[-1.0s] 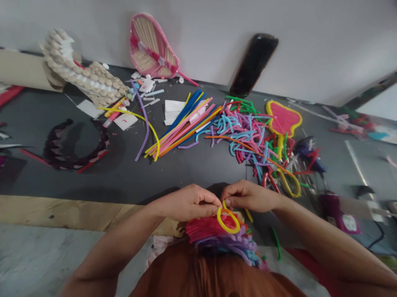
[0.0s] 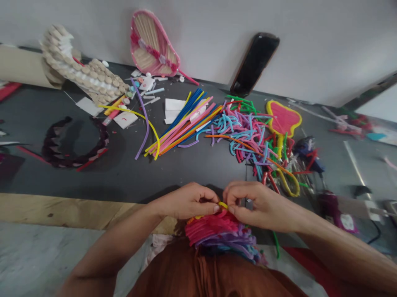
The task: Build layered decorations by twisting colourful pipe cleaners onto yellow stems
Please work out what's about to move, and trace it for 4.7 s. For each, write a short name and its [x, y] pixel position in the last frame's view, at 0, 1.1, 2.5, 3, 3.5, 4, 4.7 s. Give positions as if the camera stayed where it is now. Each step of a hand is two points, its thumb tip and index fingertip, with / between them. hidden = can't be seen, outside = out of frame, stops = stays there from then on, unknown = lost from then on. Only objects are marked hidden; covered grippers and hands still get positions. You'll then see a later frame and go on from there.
multicoloured woven pipe cleaner decoration: [220, 233] [220, 231] [239, 240] [261, 252] [260, 250] [252, 248] [246, 254]
yellow pipe cleaner: [223, 205] [222, 207] [235, 208] [254, 221] [248, 181] [249, 214] [243, 225]
left hand: [219, 210]/[215, 215] [219, 210]/[220, 212] [238, 210]/[230, 209] [261, 225]/[244, 219] [255, 223]/[244, 220] [252, 218]/[241, 209] [245, 240]/[251, 202]
right hand: [232, 208]/[234, 213] [227, 204]/[224, 208] [247, 215]/[237, 217] [268, 220]/[259, 223] [258, 202]/[253, 210] [260, 218]/[253, 222] [252, 224]/[248, 229]

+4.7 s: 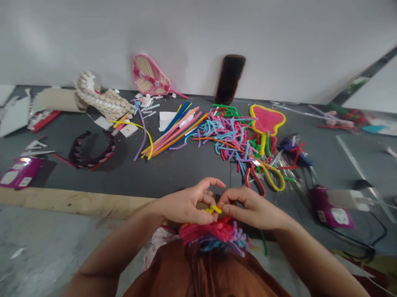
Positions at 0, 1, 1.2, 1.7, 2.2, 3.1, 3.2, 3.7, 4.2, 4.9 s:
yellow pipe cleaner: [215, 210] [218, 211] [216, 212] [208, 173] [214, 166] [222, 163] [222, 162] [229, 158] [259, 161] [250, 167]
left hand: [213, 221]/[224, 191] [214, 206]/[218, 209] [212, 207]/[217, 211] [212, 206]/[217, 209] [214, 205]/[213, 204] [218, 212]/[217, 213] [218, 211]/[217, 214] [215, 208]/[218, 203] [213, 207]/[219, 203] [215, 207]/[220, 206]
right hand: [220, 208]/[220, 214] [218, 213]/[222, 219] [216, 214]/[226, 221] [214, 197]/[216, 204] [215, 195]/[216, 199] [216, 197]/[216, 198] [216, 197]/[216, 198] [220, 195]/[220, 196] [226, 207]/[219, 206] [220, 202]/[224, 207]

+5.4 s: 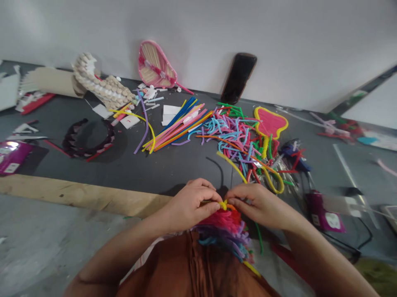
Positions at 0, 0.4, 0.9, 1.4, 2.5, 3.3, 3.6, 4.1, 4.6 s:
multicoloured woven pipe cleaner decoration: [223, 230] [221, 229] [223, 232] [222, 234] [214, 234] [213, 232] [214, 230] [207, 227] [207, 229]
yellow pipe cleaner: [238, 170] [217, 189] [217, 203] [235, 160] [307, 196] [239, 185] [232, 181] [231, 174] [232, 179]
left hand: [219, 205]/[223, 206] [214, 204]/[217, 204] [215, 205]/[216, 206] [217, 211]/[218, 212] [211, 206]/[217, 209] [212, 205]/[211, 208] [211, 204]/[209, 206] [203, 197]/[202, 201] [203, 201]/[202, 202]
right hand: [229, 199]/[227, 209] [221, 209]/[223, 217] [220, 214]/[222, 215] [222, 197]/[223, 201] [229, 209]/[223, 211] [261, 180]/[259, 176] [251, 181]/[244, 178] [246, 178]/[251, 178] [242, 194]/[238, 202]

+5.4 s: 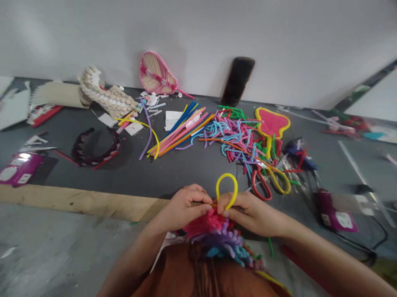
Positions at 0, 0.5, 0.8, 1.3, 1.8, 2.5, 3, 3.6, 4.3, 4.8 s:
multicoloured woven pipe cleaner decoration: [216, 234] [229, 247] [230, 242] [226, 238] [228, 244] [226, 241] [226, 242] [227, 244] [221, 242] [223, 242]
yellow pipe cleaner: [228, 176] [255, 233] [231, 186] [230, 222] [220, 195] [221, 192] [224, 173] [224, 166] [235, 163] [227, 172]
left hand: [215, 208]/[214, 212] [224, 220]/[220, 225] [226, 216]/[220, 223] [218, 212]/[215, 219] [221, 218]/[220, 224] [217, 216]/[218, 221] [217, 218]/[218, 221] [220, 220]/[218, 223] [220, 216]/[222, 216] [221, 218]/[222, 218]
right hand: [223, 212]/[220, 218] [224, 211]/[224, 212] [239, 166]/[231, 167] [225, 227]/[225, 228] [222, 187]/[220, 192] [229, 196]/[232, 199] [222, 222]/[219, 221] [219, 201]/[225, 208] [224, 207]/[228, 212] [227, 204]/[227, 210]

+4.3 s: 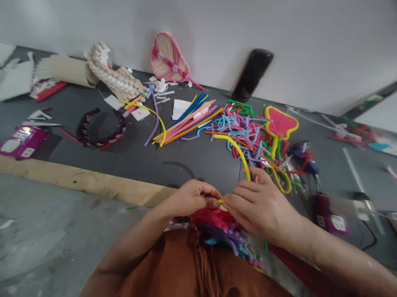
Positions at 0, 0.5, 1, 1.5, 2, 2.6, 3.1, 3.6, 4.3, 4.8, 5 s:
multicoloured woven pipe cleaner decoration: [220, 230] [223, 230] [221, 231] [219, 231] [222, 231] [222, 230] [222, 230] [222, 230] [224, 231] [226, 234] [228, 235]
yellow pipe cleaner: [243, 157] [232, 165] [234, 158] [260, 167] [247, 157] [241, 189] [264, 218] [246, 238] [244, 231] [238, 226] [236, 236]
right hand: [228, 197]/[230, 203] [229, 195]/[228, 201] [225, 199]/[231, 207] [237, 210]/[229, 212] [234, 195]/[231, 200] [248, 172]/[241, 173] [274, 202]/[260, 220] [233, 208]/[217, 193] [234, 214]/[236, 214] [235, 219]/[231, 208] [237, 215]/[232, 214]

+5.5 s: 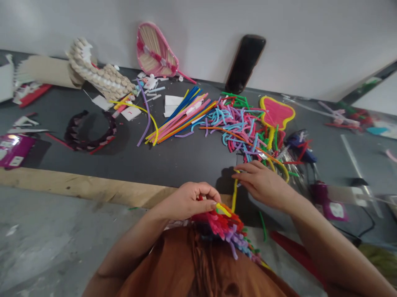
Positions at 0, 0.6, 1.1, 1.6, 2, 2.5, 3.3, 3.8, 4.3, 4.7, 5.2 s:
multicoloured woven pipe cleaner decoration: [226, 230] [226, 233] [226, 233] [228, 234] [225, 232] [223, 234] [220, 232] [220, 232] [220, 226] [218, 225] [221, 228]
yellow pipe cleaner: [234, 196] [223, 181] [222, 176] [224, 172] [225, 192] [245, 166] [257, 171] [257, 179] [241, 187] [246, 215] [226, 234]
left hand: [218, 205]/[219, 208] [219, 207]/[220, 209] [218, 208]/[219, 209] [221, 210]/[221, 212] [222, 210]/[221, 207] [222, 206]/[220, 210] [222, 207]/[223, 204] [221, 207]/[223, 205] [213, 198]/[217, 199] [213, 196]/[216, 199] [214, 197]/[215, 202]
right hand: [243, 177]/[231, 176] [229, 213]/[227, 214] [220, 203]/[224, 207] [218, 195]/[220, 200] [227, 189]/[228, 193] [222, 211]/[228, 216] [237, 206]/[228, 205] [234, 219]/[229, 221] [261, 177]/[250, 176] [250, 197]/[240, 199] [237, 215]/[228, 222]

